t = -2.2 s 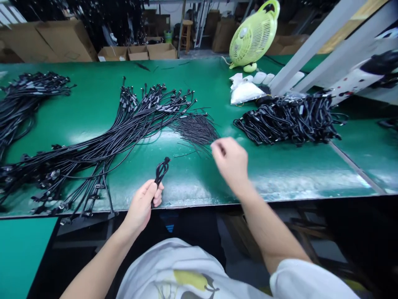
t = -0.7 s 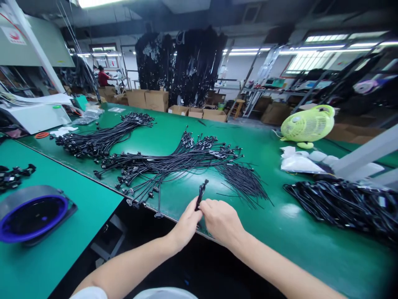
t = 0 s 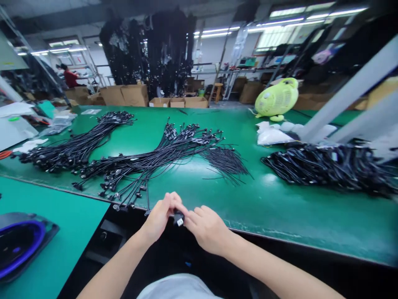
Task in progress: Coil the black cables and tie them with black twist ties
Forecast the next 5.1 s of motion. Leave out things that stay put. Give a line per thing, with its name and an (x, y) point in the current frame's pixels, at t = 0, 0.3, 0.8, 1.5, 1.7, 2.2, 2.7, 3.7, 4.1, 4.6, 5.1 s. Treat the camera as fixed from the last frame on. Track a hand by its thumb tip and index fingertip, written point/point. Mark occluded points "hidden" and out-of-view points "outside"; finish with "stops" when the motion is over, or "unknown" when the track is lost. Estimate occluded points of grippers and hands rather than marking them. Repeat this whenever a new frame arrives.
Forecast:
black cable: (178, 217) (187, 217) (187, 202) (218, 204) (219, 196) (348, 150) hidden hidden hidden hidden hidden
bunch of uncoiled black cables: (151, 160) (151, 160) (151, 160) (151, 160) (151, 160) (151, 160) (151, 160) (151, 153) (158, 150) (158, 149) (154, 148)
black twist tie: hidden (194, 210) (192, 206) (218, 204) (219, 196) hidden hidden hidden hidden hidden hidden
left hand: (170, 195)/(189, 219) (186, 204)/(201, 214) (189, 198)/(194, 201) (217, 211)/(216, 217) (222, 210)/(221, 207) (209, 214)/(211, 210) (210, 210)/(215, 208) (153, 143)/(150, 141) (174, 139)/(172, 130) (181, 127)/(178, 125) (167, 148)/(161, 140)
right hand: (191, 221)/(190, 228) (200, 209)/(200, 217) (199, 210)/(201, 216) (227, 184)/(224, 179) (226, 190)/(216, 185) (337, 155)/(355, 149) (257, 184)/(254, 175) (226, 190)/(222, 190) (228, 189)/(223, 190) (229, 188)/(224, 190) (224, 191)/(219, 190)

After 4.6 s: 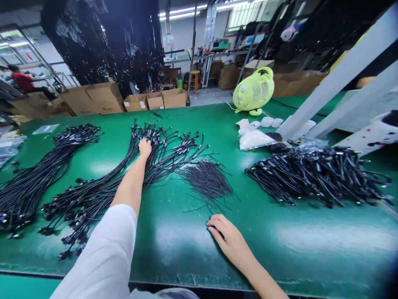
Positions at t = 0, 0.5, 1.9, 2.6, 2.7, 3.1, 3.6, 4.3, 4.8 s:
black cable: hidden hidden (146, 238) (99, 234) (131, 232) (173, 248) (146, 229) (166, 264) (167, 277)
bunch of uncoiled black cables: (131, 170) (122, 176) stops
left hand: (153, 140)/(150, 138) (138, 173)/(130, 163) outside (98, 254)/(105, 256) (116, 248)/(123, 251) (145, 279)/(155, 284) (130, 244)/(141, 238) (159, 267)/(167, 267) outside
right hand: (212, 225)/(207, 227) (207, 229)/(202, 224) (138, 221)/(135, 214) (190, 189)/(196, 190) (183, 245)/(192, 247) (192, 226)/(200, 213) (186, 290)/(188, 287) (173, 244)/(175, 251) outside/(165, 262)

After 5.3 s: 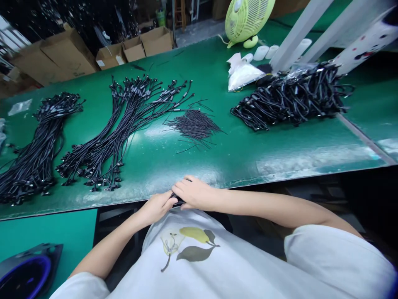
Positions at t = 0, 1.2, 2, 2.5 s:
black cable: (177, 199) hidden hidden (174, 170)
right hand: (177, 205)/(176, 192) (187, 188)/(192, 190) (184, 198)/(186, 195) (204, 116)/(203, 116)

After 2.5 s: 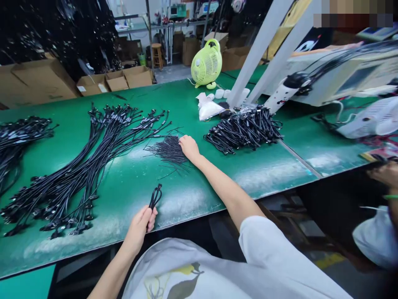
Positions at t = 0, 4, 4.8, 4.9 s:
black cable: (154, 199) (134, 193) (163, 190) (174, 191)
black twist tie: hidden (138, 198) (165, 180) (169, 178)
left hand: (152, 208)/(155, 214) (141, 208)/(141, 206) (167, 202)/(159, 184) (174, 202)/(167, 183)
right hand: (181, 142)/(180, 142) (140, 200)/(144, 203) (165, 187)/(165, 190) (173, 181)/(172, 187)

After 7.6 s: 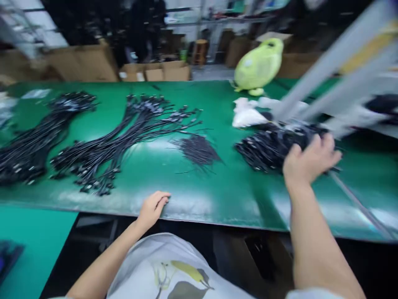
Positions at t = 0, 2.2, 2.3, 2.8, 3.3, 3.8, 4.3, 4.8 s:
black cable: hidden (89, 154) (109, 149) (161, 172) (153, 178) (163, 182) (159, 198) (162, 197)
left hand: (164, 198)/(169, 197) (86, 147)/(100, 152) (106, 149)/(117, 151) (143, 178)/(152, 184) (142, 173)/(149, 174) (155, 180)/(161, 194) (148, 189)/(151, 206) (159, 199)/(161, 209)
right hand: (214, 142)/(215, 134) (205, 147)/(205, 146) (198, 169)/(196, 168) (199, 161)/(199, 158) (177, 198)/(181, 202) (168, 172)/(169, 179) (166, 187)/(167, 194) (167, 186)/(167, 190)

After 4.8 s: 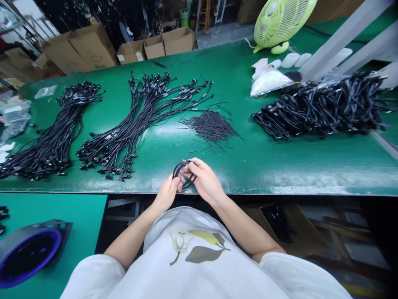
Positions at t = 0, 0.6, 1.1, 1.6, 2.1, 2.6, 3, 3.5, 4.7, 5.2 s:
black cable: (183, 174) (186, 186) (189, 194) (188, 192) (191, 186) (186, 162) (185, 164) (189, 169) (178, 163) (179, 151)
black twist tie: hidden hidden hidden hidden hidden (227, 136) (211, 150) hidden (176, 160) (183, 153)
left hand: (181, 177)/(184, 186) (189, 186)/(187, 191) (189, 194)/(182, 197) (191, 193)/(191, 203) (192, 182)/(191, 194) (185, 165)/(186, 172) (186, 166)/(188, 170) (185, 176)/(191, 170) (177, 163)/(182, 158) (182, 168)/(191, 172)
right hand: (189, 163)/(189, 168) (185, 191)/(184, 177) (187, 194)/(192, 205) (190, 194)/(195, 194) (194, 189)/(194, 189) (230, 137)/(230, 137) (218, 154)/(212, 154) (189, 181)/(186, 181) (182, 160)/(182, 165) (184, 153)/(187, 158)

